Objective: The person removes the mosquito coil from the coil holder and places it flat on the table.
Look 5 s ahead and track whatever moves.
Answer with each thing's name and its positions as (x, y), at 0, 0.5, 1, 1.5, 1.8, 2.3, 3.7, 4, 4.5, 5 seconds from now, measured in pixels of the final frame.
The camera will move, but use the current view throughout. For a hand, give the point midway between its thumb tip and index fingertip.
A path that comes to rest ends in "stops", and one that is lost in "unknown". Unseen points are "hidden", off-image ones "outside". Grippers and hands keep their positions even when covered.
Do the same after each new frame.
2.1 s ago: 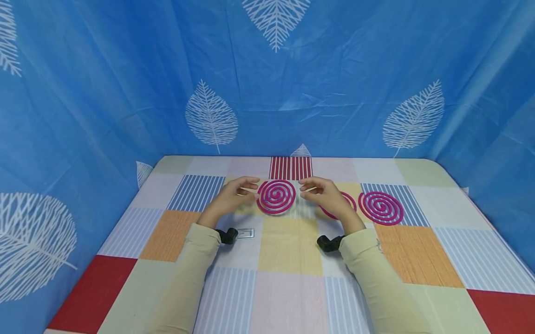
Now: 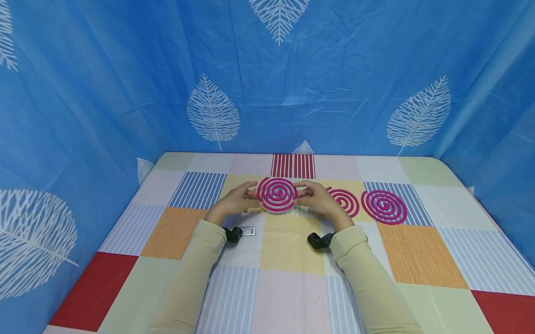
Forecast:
pink spiral mosquito coil: (278, 194) (276, 192) (277, 193) (277, 192) (277, 192) (277, 191) (278, 179) (280, 178) (281, 177) (283, 174)
left hand: (261, 192) (262, 193) (263, 193) (263, 193) (263, 192) (262, 190) (260, 179) (262, 178) (263, 178) (265, 174)
right hand: (295, 194) (296, 192) (296, 193) (296, 193) (296, 193) (296, 191) (298, 181) (300, 180) (302, 178) (304, 174)

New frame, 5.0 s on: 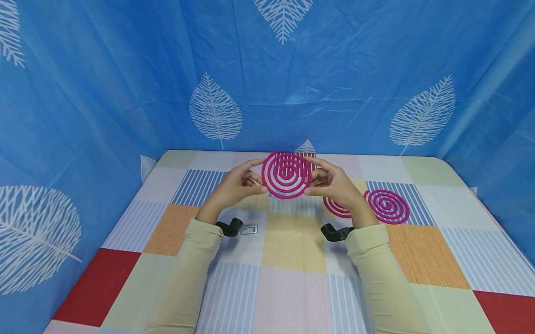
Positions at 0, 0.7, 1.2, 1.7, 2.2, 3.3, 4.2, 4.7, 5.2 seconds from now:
pink spiral mosquito coil: (287, 175) (291, 173) (298, 176) (306, 181) (313, 189) (330, 199) (337, 205) (340, 209) (342, 212)
left hand: (268, 175) (272, 173) (279, 177) (286, 182) (295, 187) (313, 197) (320, 203) (322, 206) (323, 209)
right hand: (307, 174) (314, 173) (319, 176) (326, 182) (334, 188) (349, 198) (356, 203) (360, 207) (363, 211)

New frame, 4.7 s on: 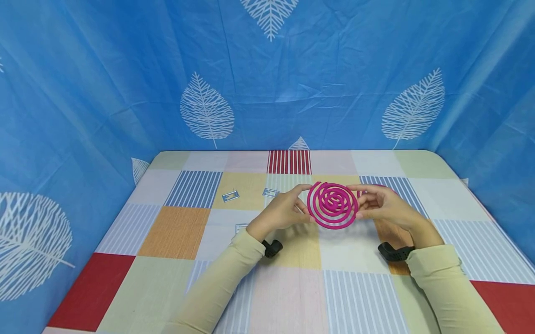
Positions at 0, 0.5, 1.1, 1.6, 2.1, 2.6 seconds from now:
pink spiral mosquito coil: (333, 205) (335, 208) (337, 215) (338, 223) (340, 230) (341, 233)
left hand: (315, 203) (316, 205) (319, 211) (319, 218) (319, 225) (319, 230)
right hand: (352, 203) (355, 206) (357, 211) (359, 216) (359, 223) (359, 225)

